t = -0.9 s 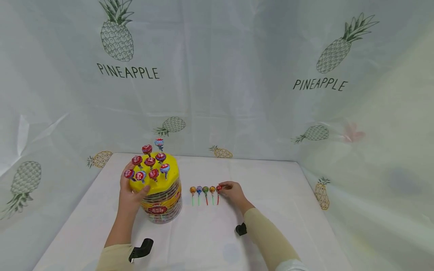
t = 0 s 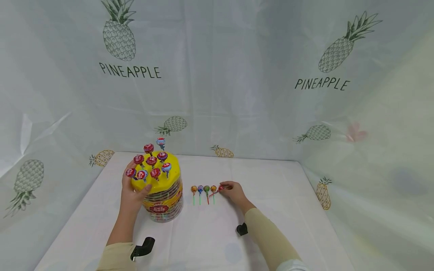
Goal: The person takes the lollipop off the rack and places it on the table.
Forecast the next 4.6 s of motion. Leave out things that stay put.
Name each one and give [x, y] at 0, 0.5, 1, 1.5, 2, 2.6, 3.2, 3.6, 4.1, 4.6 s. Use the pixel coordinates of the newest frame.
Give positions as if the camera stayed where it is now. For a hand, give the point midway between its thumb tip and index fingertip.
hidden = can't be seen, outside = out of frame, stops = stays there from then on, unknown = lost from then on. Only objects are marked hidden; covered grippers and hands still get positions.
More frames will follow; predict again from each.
blue lollipop with yellow stick: [166, 168] [166, 168] [166, 168] [166, 168] [166, 168] [166, 168] [168, 169] [177, 163] [195, 164] [209, 173]
right hand: [221, 190] [221, 190] [220, 189] [217, 178] [198, 172] [172, 173] [165, 171] [174, 164] [193, 167] [209, 174]

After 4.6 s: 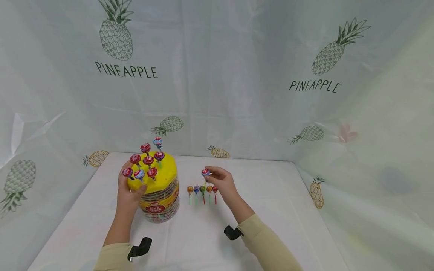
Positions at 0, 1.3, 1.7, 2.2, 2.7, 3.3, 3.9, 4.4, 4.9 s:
blue lollipop with yellow stick: [205, 173] [223, 187] stops
right hand: [205, 174] [222, 188] [223, 190] [222, 189] [222, 190] [221, 190] [222, 181] [207, 169] [183, 163]

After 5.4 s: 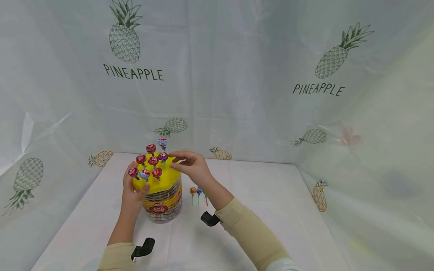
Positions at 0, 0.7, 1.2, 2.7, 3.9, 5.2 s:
purple lollipop with green stick: [163, 157] [162, 156] [174, 153] [220, 177] [232, 190] [230, 190]
right hand: [168, 161] [161, 156] [173, 153] [220, 179] [231, 191] [230, 192]

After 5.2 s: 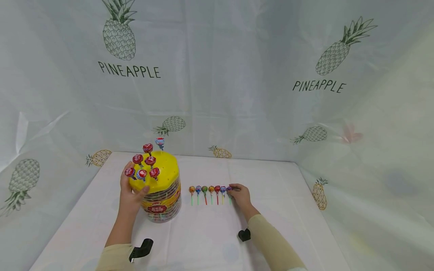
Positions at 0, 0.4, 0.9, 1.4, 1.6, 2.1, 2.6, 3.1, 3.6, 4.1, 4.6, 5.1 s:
blue lollipop with yellow stick: [160, 142] [160, 142] [160, 142] [160, 142] [160, 142] [160, 142] [158, 143] [157, 143] [161, 138] [182, 141] [195, 158] [195, 178]
right hand: [229, 191] [231, 188] [222, 172] [194, 163] [184, 159] [166, 146] [157, 144] [156, 144] [160, 138] [182, 141] [195, 159] [195, 179]

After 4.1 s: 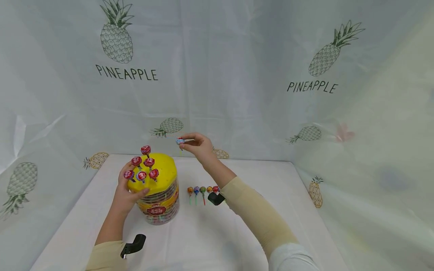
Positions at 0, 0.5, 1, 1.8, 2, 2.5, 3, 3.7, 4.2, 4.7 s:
blue lollipop with yellow stick: [180, 142] [193, 158] [193, 178] [193, 195] [193, 196] [192, 203] [191, 206] stops
right hand: [179, 142] [192, 159] [192, 179] [193, 195] [193, 196] [191, 206] [189, 209] [188, 210] [187, 210] [191, 199]

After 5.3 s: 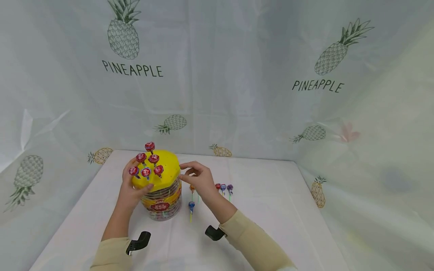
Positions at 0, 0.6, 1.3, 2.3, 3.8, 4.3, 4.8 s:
red lollipop with yellow stick: [159, 170] [158, 171] [164, 166] [191, 177] [200, 202] stops
right hand: [177, 173] [158, 172] [162, 167] [191, 178] [197, 207] stops

